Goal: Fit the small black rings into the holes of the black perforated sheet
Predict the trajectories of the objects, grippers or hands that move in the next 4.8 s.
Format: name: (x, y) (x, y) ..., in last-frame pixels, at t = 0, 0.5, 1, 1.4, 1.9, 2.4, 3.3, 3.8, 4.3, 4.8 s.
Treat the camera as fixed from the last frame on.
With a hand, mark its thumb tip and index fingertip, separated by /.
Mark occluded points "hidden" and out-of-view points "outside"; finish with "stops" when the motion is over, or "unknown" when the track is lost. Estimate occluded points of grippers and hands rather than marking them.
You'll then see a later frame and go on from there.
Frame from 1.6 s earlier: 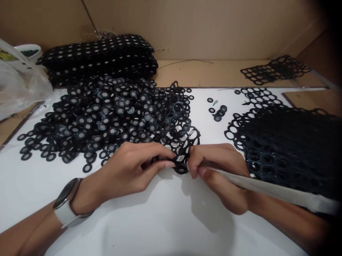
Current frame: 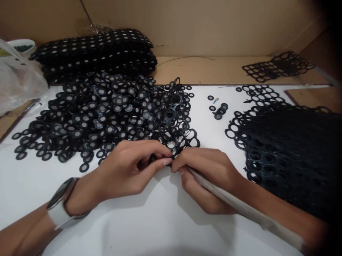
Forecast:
long white-wrapped stick tool: (243, 208) (242, 203) (250, 169) (242, 160) (243, 160) (248, 167) (240, 190) (225, 198) (222, 196) (231, 201)
right hand: (186, 170)/(176, 173) (186, 168)/(176, 174) (186, 161)/(179, 170) (185, 158)/(179, 165) (185, 158)/(179, 165) (185, 161)/(178, 167) (186, 167)/(176, 172) (185, 171)/(176, 173) stops

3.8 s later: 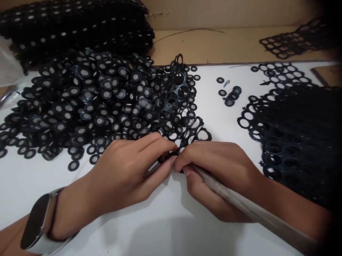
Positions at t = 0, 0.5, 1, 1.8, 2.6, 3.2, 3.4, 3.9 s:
long white-wrapped stick tool: (247, 207) (244, 205) (256, 211) (256, 210) (246, 210) (238, 206) (235, 205) (231, 205)
right hand: (191, 169)/(181, 173) (191, 167)/(179, 172) (191, 169)/(180, 172) (193, 168)/(179, 172) (192, 169)/(179, 172) (191, 170)/(180, 174) (190, 171)/(181, 174) (192, 174)/(188, 181)

